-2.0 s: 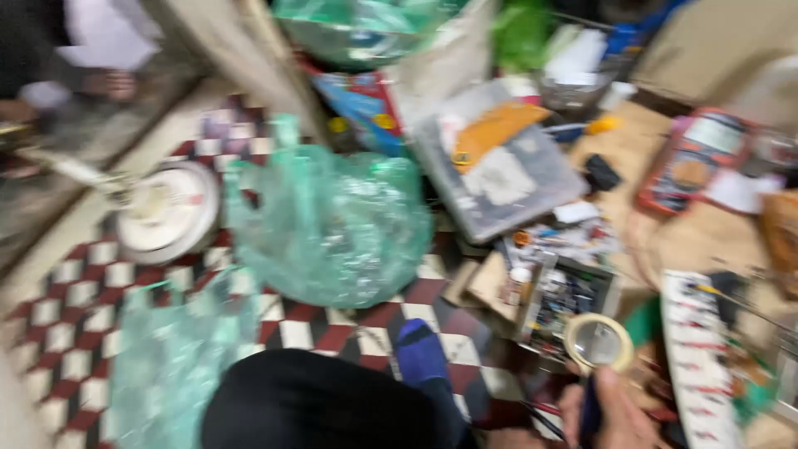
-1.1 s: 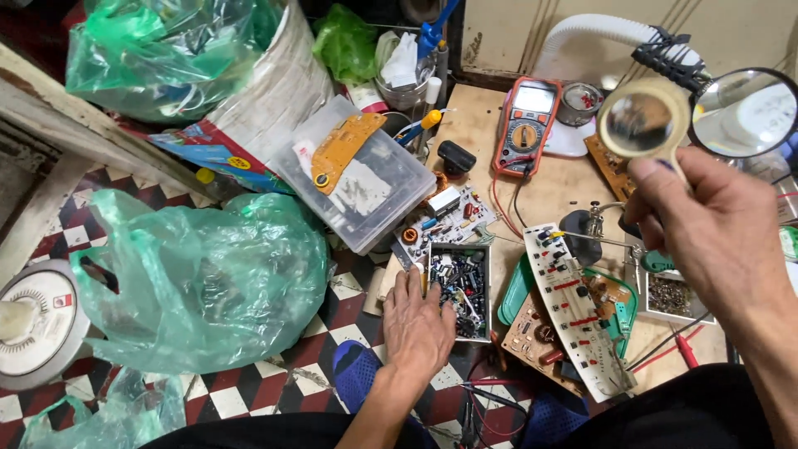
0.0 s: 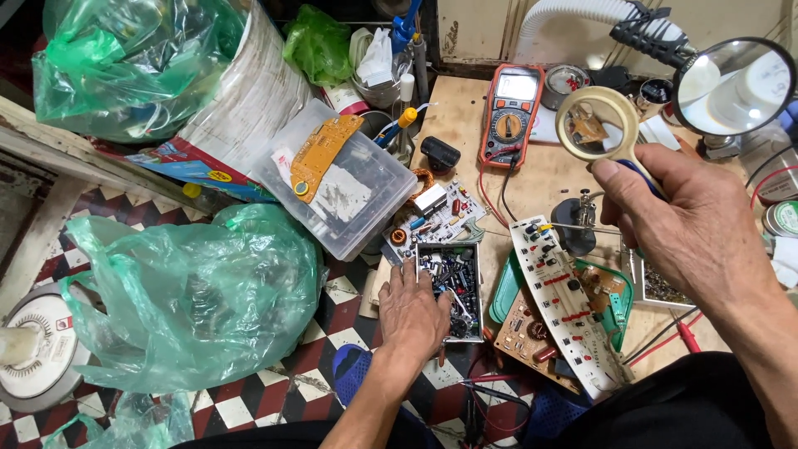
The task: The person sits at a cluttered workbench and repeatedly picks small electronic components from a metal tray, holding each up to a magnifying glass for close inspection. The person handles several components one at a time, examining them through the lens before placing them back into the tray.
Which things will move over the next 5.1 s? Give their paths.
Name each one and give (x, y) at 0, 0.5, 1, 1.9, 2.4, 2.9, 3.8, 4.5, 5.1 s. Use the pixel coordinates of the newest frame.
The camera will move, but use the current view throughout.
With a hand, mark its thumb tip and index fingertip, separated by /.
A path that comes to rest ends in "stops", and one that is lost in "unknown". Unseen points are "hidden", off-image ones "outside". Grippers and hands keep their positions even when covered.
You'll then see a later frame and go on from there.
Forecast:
cream magnifying glass with blue handle: (597, 126) (602, 130) (602, 135) (600, 139) (599, 143) (591, 148) (591, 147) (587, 153) (584, 154)
left hand: (450, 292)/(423, 270) (434, 310)/(429, 296) (432, 317)/(432, 283) (402, 308)/(425, 272) (396, 309)/(426, 277) (391, 310)/(426, 272) (416, 292)/(429, 280) (421, 294)/(425, 276) (426, 290)/(425, 282)
right hand: (601, 166)/(608, 215) (607, 166)/(615, 219) (608, 172)/(619, 219) (607, 177)/(614, 216) (609, 179)/(612, 217) (603, 184)/(610, 227) (604, 184)/(610, 223) (599, 187)/(602, 222) (598, 188)/(598, 219)

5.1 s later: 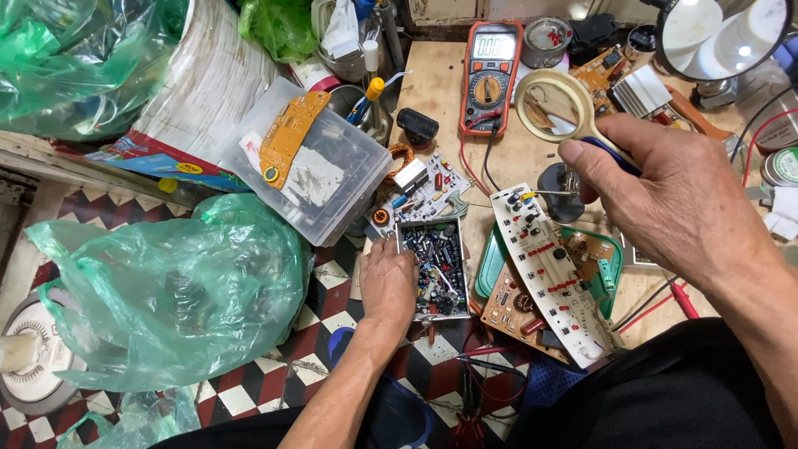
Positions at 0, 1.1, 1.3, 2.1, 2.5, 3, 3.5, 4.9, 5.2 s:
cream magnifying glass with blue handle: (555, 110) (548, 114) (544, 116) (576, 80) (466, 234) (430, 274) (394, 289) (419, 279) (450, 286)
small black electronic component: hidden hidden hidden (419, 278) (416, 295) (407, 316) (371, 334) hidden (408, 320)
left hand: (414, 267)/(413, 260) (408, 272)/(406, 273) (417, 275)/(411, 272) (414, 284)/(415, 277) (418, 303)/(413, 299) (401, 328)/(403, 314) (358, 350)/(361, 340) (361, 342)/(379, 327) (390, 330)/(405, 317)
right hand: (571, 146)/(574, 180) (565, 151)/(582, 186) (564, 152)/(589, 188) (571, 145)/(569, 162) (442, 269)/(459, 300) (410, 303)/(411, 316) (382, 323)/(384, 324) (403, 325)/(404, 316) (426, 325)/(420, 315)

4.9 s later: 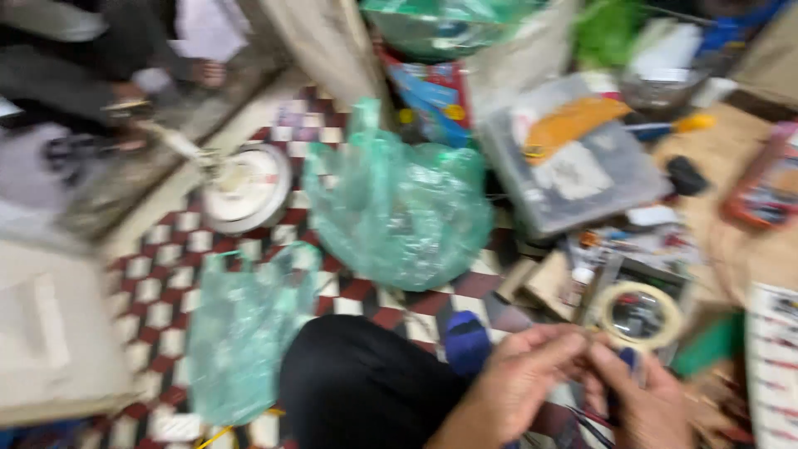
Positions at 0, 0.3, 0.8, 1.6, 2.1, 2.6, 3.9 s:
cream magnifying glass with blue handle: (637, 319) (696, 347) (734, 371) (737, 382) (727, 364) (723, 367) (717, 362)
small black electronic component: hidden (632, 350) (671, 360) (680, 366) (675, 355) (666, 357) (661, 358)
left hand: (581, 340)/(597, 339) (627, 348)/(636, 346) (675, 355)/(689, 359) (684, 362)/(694, 365) (674, 352)/(663, 359) (664, 353)/(671, 358) (669, 371)/(668, 358)
right hand: (593, 350)/(592, 342) (645, 366)/(633, 352) (666, 380)/(667, 373) (671, 384)/(677, 381) (673, 373)/(660, 376) (670, 371)/(661, 368) (668, 370)/(655, 369)

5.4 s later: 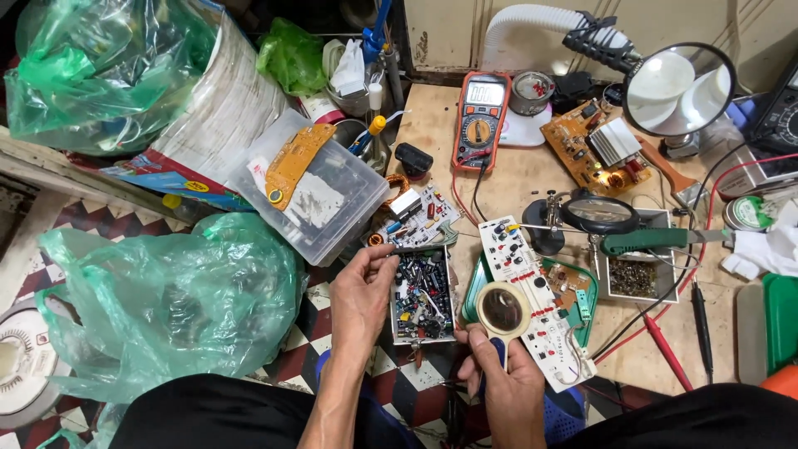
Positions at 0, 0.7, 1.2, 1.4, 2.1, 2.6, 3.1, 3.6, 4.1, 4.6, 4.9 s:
cream magnifying glass with blue handle: (503, 312) (486, 322) (493, 321) (499, 320) (493, 321) (499, 321) stops
left hand: (395, 265)/(395, 253) (396, 274)/(397, 261) (386, 313)/(390, 322) (401, 312)/(394, 321) (418, 338)/(423, 314) (410, 272)/(402, 269) (420, 322)/(409, 306) (390, 290)/(412, 281) (400, 307)/(406, 305) (403, 316)/(403, 320) (404, 310)/(410, 310)
right hand: (475, 331)/(459, 334) (462, 344)/(446, 349) (470, 341)/(455, 347) (473, 340)/(460, 349) (468, 339)/(453, 346) (474, 339)/(461, 346) stops

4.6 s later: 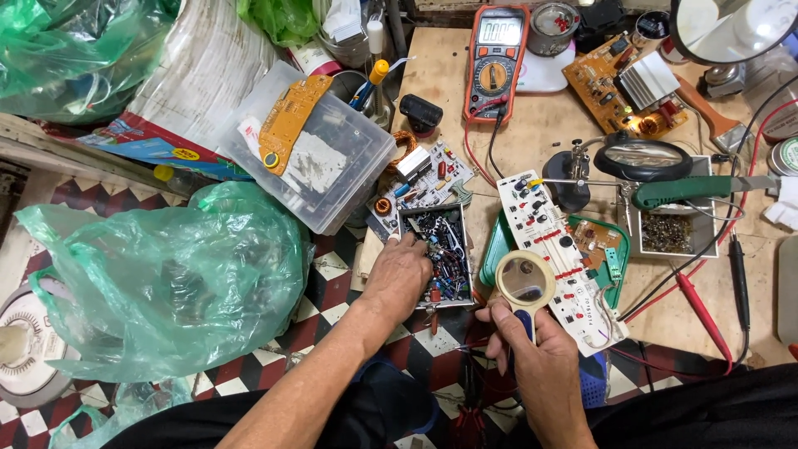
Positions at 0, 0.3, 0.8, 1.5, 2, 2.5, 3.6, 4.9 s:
cream magnifying glass with blue handle: (524, 283) (524, 283) (526, 284) (508, 252) (474, 242) (468, 242) (490, 260) (438, 275)
small black electronic component: hidden hidden hidden (427, 249) (432, 272) (434, 274) (415, 262) (438, 272)
left hand: (416, 282)/(417, 286) (417, 276)/(423, 276) (423, 281)/(422, 279) (422, 259)/(424, 254) (424, 278)/(430, 271) (427, 281)/(433, 276) (404, 274)/(415, 260) (408, 279)/(418, 257)
right hand: (498, 304)/(483, 313) (498, 306)/(483, 315) (501, 307)/(484, 313) (477, 278)/(469, 276) (438, 275)/(437, 262) (438, 273)/(438, 267) (486, 281)/(475, 305) (450, 305)/(436, 289)

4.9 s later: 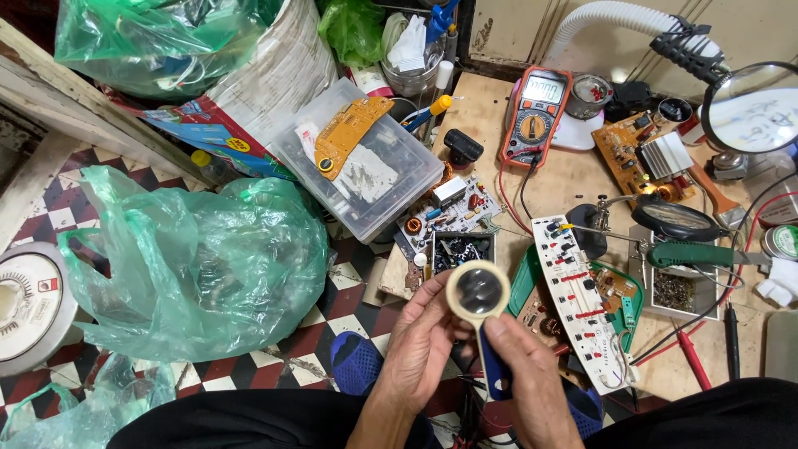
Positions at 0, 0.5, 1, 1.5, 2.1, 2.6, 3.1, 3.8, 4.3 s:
cream magnifying glass with blue handle: (478, 293) (462, 303) stops
small black electronic component: (475, 291) (465, 292) stops
left hand: (447, 293)/(455, 275) (453, 296)/(455, 275) (457, 300)/(456, 275) stops
right hand: (491, 322)/(469, 307) (473, 332)/(452, 314) (470, 334)/(447, 321) (470, 335)/(447, 329) (469, 333)/(446, 332) (471, 334)/(448, 323) (472, 335)/(450, 328) stops

